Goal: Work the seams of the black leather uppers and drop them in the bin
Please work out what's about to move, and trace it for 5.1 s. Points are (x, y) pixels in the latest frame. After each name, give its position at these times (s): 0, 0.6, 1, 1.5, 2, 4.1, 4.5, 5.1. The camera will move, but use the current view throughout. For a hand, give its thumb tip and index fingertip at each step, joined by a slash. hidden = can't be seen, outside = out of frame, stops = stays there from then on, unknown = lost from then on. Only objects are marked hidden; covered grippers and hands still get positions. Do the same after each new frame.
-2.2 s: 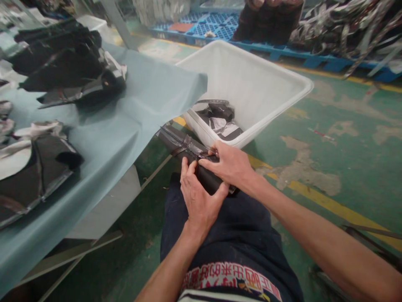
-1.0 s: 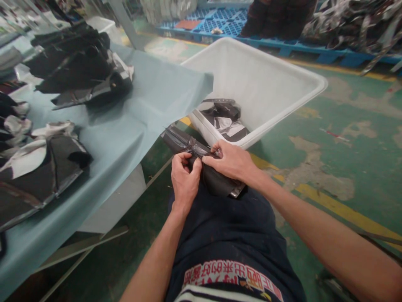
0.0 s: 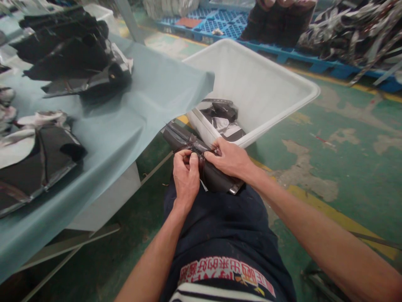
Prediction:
small purple thread snips: (214, 150) (217, 151) (213, 151) (222, 144) (215, 155) hidden (213, 145) (211, 147)
left hand: (196, 154)/(192, 154) (201, 157)/(191, 154) (199, 158)/(191, 154) (204, 156)/(191, 153) (204, 159)/(192, 154) (204, 159)/(194, 154) (201, 157)/(194, 154) (200, 157)/(194, 156)
right hand: (206, 152)/(212, 151) (207, 153)/(212, 153) (207, 152)/(212, 153) (218, 147)/(215, 147) (214, 157)/(215, 157) unknown

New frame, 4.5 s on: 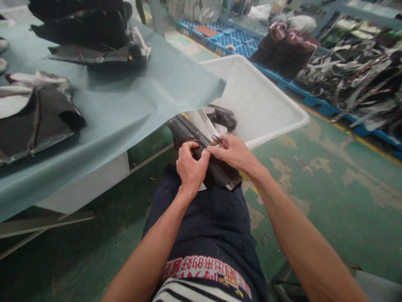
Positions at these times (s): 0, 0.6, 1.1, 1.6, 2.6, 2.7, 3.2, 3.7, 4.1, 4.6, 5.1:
small purple thread snips: (219, 142) (215, 144) (215, 139) (215, 143) (210, 141) (212, 141) (211, 140) (213, 139) (212, 139) stops
left hand: (204, 151)/(198, 147) (204, 151)/(199, 149) (203, 152)/(199, 149) (203, 152)/(198, 149) (202, 153)/(199, 146) (201, 152)/(199, 146) (197, 151)/(197, 145) (199, 147)/(197, 145) (202, 146)/(191, 144) (198, 147)/(188, 143) (193, 138)/(185, 133)
right hand: (208, 148)/(213, 147) (210, 147)/(211, 141) (209, 146)/(210, 142) (208, 146)/(211, 144) (206, 143)/(209, 140) (205, 143)/(209, 140) (200, 144)/(206, 142) (205, 140)/(207, 142) (206, 140)/(207, 141) (203, 142)/(207, 142) (203, 140)/(207, 141)

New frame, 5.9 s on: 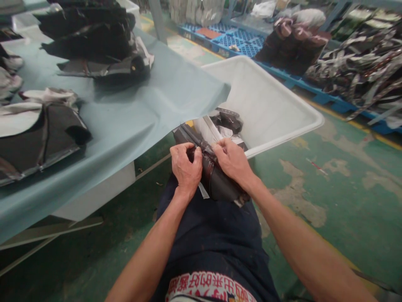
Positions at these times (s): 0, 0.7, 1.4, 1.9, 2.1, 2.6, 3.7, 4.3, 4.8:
black leather boot upper: (210, 166) (216, 173) (214, 172) (214, 173) (215, 173) (214, 173) (220, 174) (217, 172) (214, 169)
small purple thread snips: (220, 148) (231, 164) (225, 163) (222, 162) (225, 162) (225, 161) hidden (225, 163) (222, 162)
left hand: (197, 150)/(194, 149) (211, 165)/(201, 156) (212, 166)/(202, 156) (211, 166)/(202, 156) (213, 165)/(202, 156) (213, 165)/(202, 157) (211, 165)/(201, 157) (207, 163)/(200, 156) (207, 162)/(201, 157)
right hand: (213, 145)/(215, 151) (226, 165)/(227, 167) (222, 165)/(225, 166) (220, 164)/(222, 165) stops

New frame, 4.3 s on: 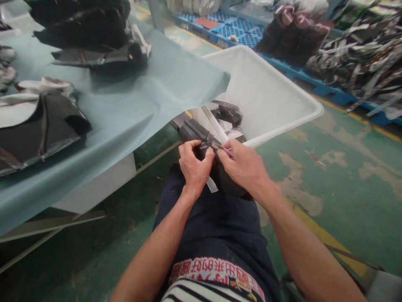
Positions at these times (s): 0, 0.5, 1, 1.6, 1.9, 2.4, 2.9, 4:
small purple thread snips: (224, 149) (222, 148) (222, 149) (222, 149) (220, 148) (217, 143) (228, 122) (218, 142)
right hand: (222, 150)/(222, 153) (220, 150)/(221, 153) (220, 150)/(222, 153) (220, 150)/(222, 153) (218, 148)/(220, 151) (217, 144)/(218, 146) (219, 125)/(219, 129) (216, 144)/(219, 145)

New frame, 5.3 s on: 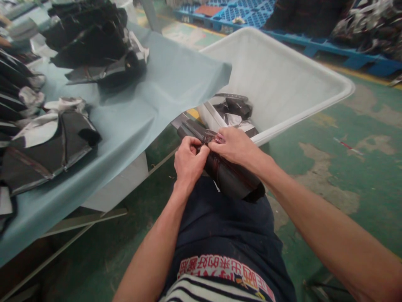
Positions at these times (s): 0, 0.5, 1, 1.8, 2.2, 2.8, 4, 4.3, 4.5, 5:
small purple thread snips: (215, 138) (214, 140) (214, 135) (214, 135) (213, 136) (210, 131) (208, 132) (205, 133) (208, 129) (208, 130)
left hand: (204, 147)/(200, 147) (204, 147)/(199, 146) (205, 148)/(200, 148) (201, 146)/(196, 151) (201, 145)/(193, 155) (201, 145)/(192, 155) (197, 142)/(180, 133) (198, 142)/(180, 133) (197, 142)/(179, 133) (190, 136)/(181, 127)
right hand: (213, 143)/(217, 147) (211, 144)/(214, 145) (211, 145)/(221, 143) (210, 143)/(221, 145) (209, 142)/(219, 144) (206, 143)/(217, 136) (206, 139)/(211, 136) (203, 136)/(207, 135) (202, 138)/(207, 140) (202, 137)/(207, 139)

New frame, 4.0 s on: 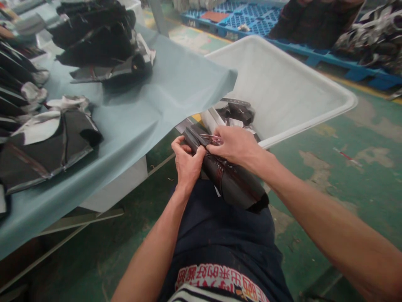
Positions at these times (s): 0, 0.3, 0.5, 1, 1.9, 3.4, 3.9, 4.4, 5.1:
small purple thread snips: (213, 138) (209, 139) (213, 135) (212, 137) (207, 131) (200, 127) (196, 126) (204, 120) (209, 144)
left hand: (201, 148)/(184, 138) (202, 148)/(184, 138) (201, 147)/(183, 137) (194, 141)/(186, 131) (192, 137)/(185, 132) (186, 134)/(183, 135) (187, 135)/(184, 135) (186, 134)/(184, 134) (182, 127)/(177, 137)
right hand: (210, 145)/(215, 143) (207, 142)/(211, 141) (206, 144)/(211, 146) (206, 143)/(211, 145) (199, 136)/(206, 139) (191, 129)/(200, 134) (192, 129)/(200, 131) (198, 120)/(203, 133) (206, 144)/(209, 146)

